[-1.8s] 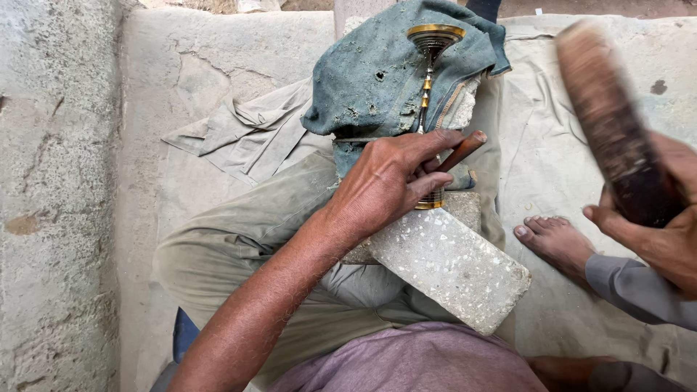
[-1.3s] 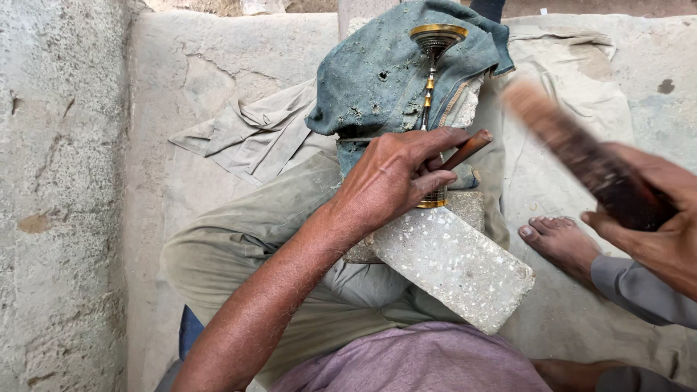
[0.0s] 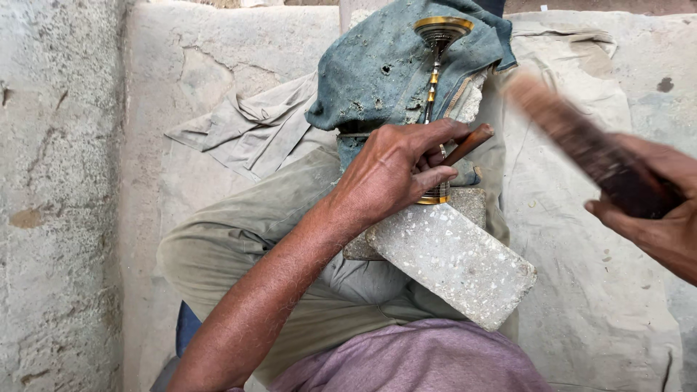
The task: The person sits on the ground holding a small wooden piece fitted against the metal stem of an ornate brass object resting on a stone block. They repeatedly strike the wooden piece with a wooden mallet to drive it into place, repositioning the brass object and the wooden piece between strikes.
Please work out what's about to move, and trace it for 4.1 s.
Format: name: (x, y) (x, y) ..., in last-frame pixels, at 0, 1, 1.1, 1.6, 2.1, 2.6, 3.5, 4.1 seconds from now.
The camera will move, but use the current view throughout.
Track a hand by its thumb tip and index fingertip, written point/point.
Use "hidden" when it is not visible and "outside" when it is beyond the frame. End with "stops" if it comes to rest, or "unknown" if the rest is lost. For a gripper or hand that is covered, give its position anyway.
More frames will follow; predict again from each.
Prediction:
dark wooden mallet stick: (595, 150) (570, 141) (546, 152) (597, 163) (485, 199) (490, 191) (518, 189) (469, 189)
small brown chisel: (466, 146) (419, 158) (418, 161) (415, 176) (373, 188) (377, 186) (348, 183) (353, 183)
ornate black and brass goblet: (429, 109) (375, 134) (373, 138) (371, 156) (316, 171) (324, 167) (290, 165) (302, 163)
left hand: (457, 177)/(472, 125) (413, 181)/(423, 139) (410, 187)/(420, 147) (410, 200)/(421, 158) (371, 209)/(376, 171) (372, 208)/(379, 170) (344, 205)/(350, 167) (349, 203)/(356, 165)
right hand: (598, 205)/(617, 173) (548, 207)/(565, 179) (539, 209)/(547, 177) (534, 225)/(540, 182) (495, 241)/(489, 195) (495, 231)/(513, 189) (472, 224)/(486, 194) (472, 216)/(489, 203)

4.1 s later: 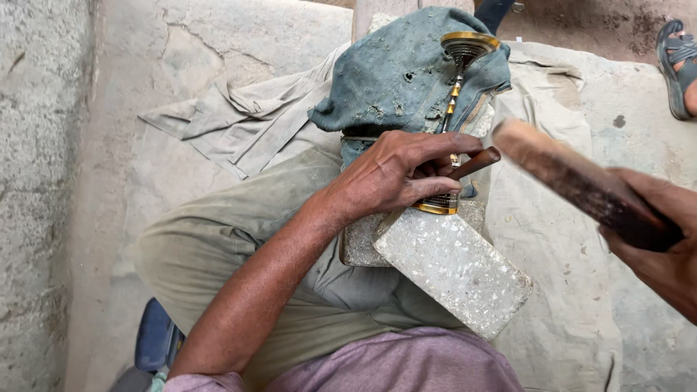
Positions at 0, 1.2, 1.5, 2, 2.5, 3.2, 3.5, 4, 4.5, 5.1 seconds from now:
dark wooden mallet stick: (588, 187) (557, 181) (644, 222) (591, 192) (499, 210) (478, 222) (474, 224) (467, 241) (526, 273) (479, 249)
small brown chisel: (472, 166) (453, 171) (481, 156) (509, 162) (340, 202) (327, 232) (320, 235) (313, 253) (308, 254) (419, 197)
ornate black and brass goblet: (446, 122) (444, 135) (455, 125) (468, 126) (430, 182) (430, 182) (430, 182) (430, 182) (430, 182) (424, 186)
left hand: (459, 194)/(482, 140) (446, 192)/(462, 156) (469, 183)/(479, 147) (499, 187)/(522, 145) (344, 204)/(349, 211) (332, 239)/(338, 235) (325, 243)/(334, 238) (316, 264)/(327, 259) (333, 252)/(329, 233) (430, 223)/(425, 197)
right hand: (595, 221)/(617, 206) (568, 230)/(585, 189) (610, 211)/(617, 203) (607, 247)/(609, 197) (492, 239)/(481, 231) (473, 253)/(453, 256) (469, 254)/(450, 254) (459, 275)/(442, 274) (504, 281)/(501, 279) (462, 279)/(460, 279)

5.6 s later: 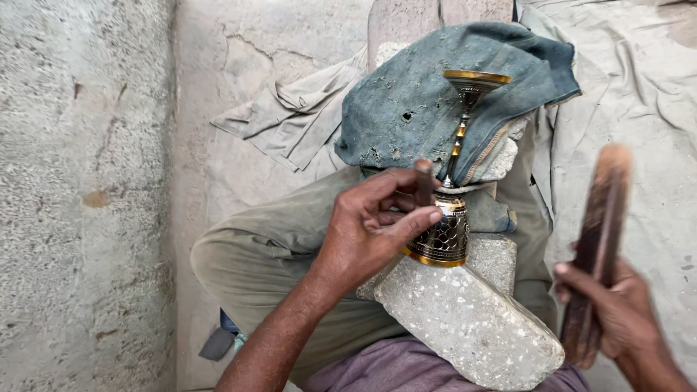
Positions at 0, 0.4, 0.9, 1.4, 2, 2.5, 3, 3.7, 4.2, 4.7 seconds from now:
dark wooden mallet stick: (597, 253) (662, 250) (621, 129) (639, 148) (645, 138) (636, 146) (637, 145) (663, 131) outside hidden
small brown chisel: (424, 187) (461, 194) (476, 196) (481, 198) (485, 194) (490, 194) (493, 192) stops
ornate black and brass goblet: (449, 175) (454, 164) (455, 165) (456, 168) (461, 164) (463, 163) (466, 161) (467, 161) (467, 160) (470, 155)
left hand: (435, 217)/(433, 179) (463, 226)/(464, 175) (471, 227)/(482, 176) (474, 230)/(479, 176) (476, 228)/(488, 174) (480, 228)/(485, 174) (481, 228)/(489, 173) stops
right hand: (561, 271)/(570, 256) (612, 239)/(632, 228) (619, 205)/(637, 187) (617, 205)/(632, 183) (629, 206)/(640, 180) (634, 208)/(644, 178) (638, 208)/(644, 174) (633, 198)/(636, 162) (685, 219)/outside unknown

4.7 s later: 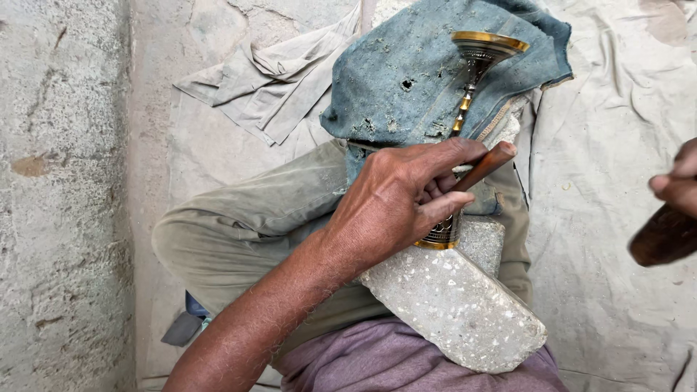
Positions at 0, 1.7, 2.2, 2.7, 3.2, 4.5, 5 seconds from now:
dark wooden mallet stick: hidden hidden (690, 94) outside (636, 139) (670, 128) (663, 262)
small brown chisel: (482, 168) (486, 169) (486, 167) (486, 166) (486, 166) (476, 179) (481, 151)
ornate black and brass goblet: (455, 133) (461, 135) (462, 132) (463, 132) (461, 132) (458, 141) (466, 120)
left hand: (468, 204)/(482, 149) (471, 204)/(493, 144) (471, 205)/(488, 147) (470, 205)/(490, 146) (472, 204)/(486, 145) (467, 204)/(483, 152) (471, 190)/(487, 134)

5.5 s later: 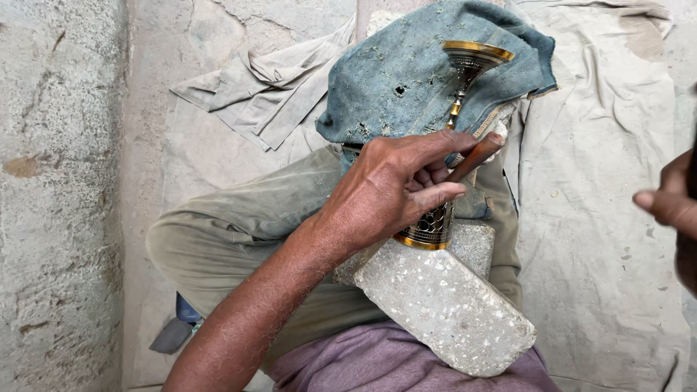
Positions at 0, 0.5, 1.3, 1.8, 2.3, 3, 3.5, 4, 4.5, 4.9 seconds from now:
dark wooden mallet stick: (689, 245) (687, 108) (613, 150) (666, 109) (611, 138) outside (694, 89) (592, 83) (612, 81) (626, 86)
small brown chisel: (474, 159) (474, 155) (475, 154) (473, 150) (472, 149) (469, 149) (467, 142) (474, 143) stops
ornate black and brass goblet: (451, 125) (451, 123) (452, 123) (453, 119) (454, 117) (454, 117) (456, 112) stops
left hand: (460, 195)/(479, 137) (462, 194)/(479, 137) (461, 194)/(481, 135) (461, 191)/(481, 131) (460, 188)/(476, 133) (458, 188)/(474, 132) (461, 179)/(468, 125) (461, 181)/(476, 126) stops
right hand: (610, 209)/(649, 216) (634, 207)/(662, 201) (609, 199)/(618, 162) (630, 209)/(630, 161) (614, 209)/(613, 168) (621, 193)/(608, 143) (631, 192)/(632, 136) (601, 177)/(606, 123) (586, 170)/(595, 124) (586, 165)/(585, 123)

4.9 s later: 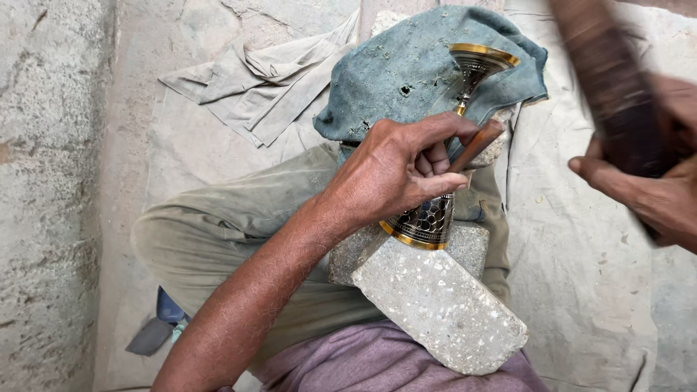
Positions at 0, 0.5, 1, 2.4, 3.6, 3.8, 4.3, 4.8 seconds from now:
dark wooden mallet stick: (615, 98) (645, 99) (567, 123) (678, 105) (573, 165) (617, 168) (584, 169) (623, 165)
small brown chisel: (475, 147) (474, 146) (472, 148) (466, 145) (503, 162) stops
ornate black and brass goblet: (458, 114) (458, 115) (457, 117) (447, 142) (452, 132) stops
left hand: (462, 185)/(478, 130) (461, 185)/(477, 127) (459, 185)/(477, 131) (458, 183)/(470, 123) (487, 193)/(503, 148) stops
right hand: (575, 172)/(576, 132) (578, 177)/(584, 111) (589, 182)/(586, 135) (600, 175)/(621, 153) (572, 227)/(582, 194) (581, 226)/(591, 189) (579, 233)/(589, 208) (579, 229)/(592, 202)

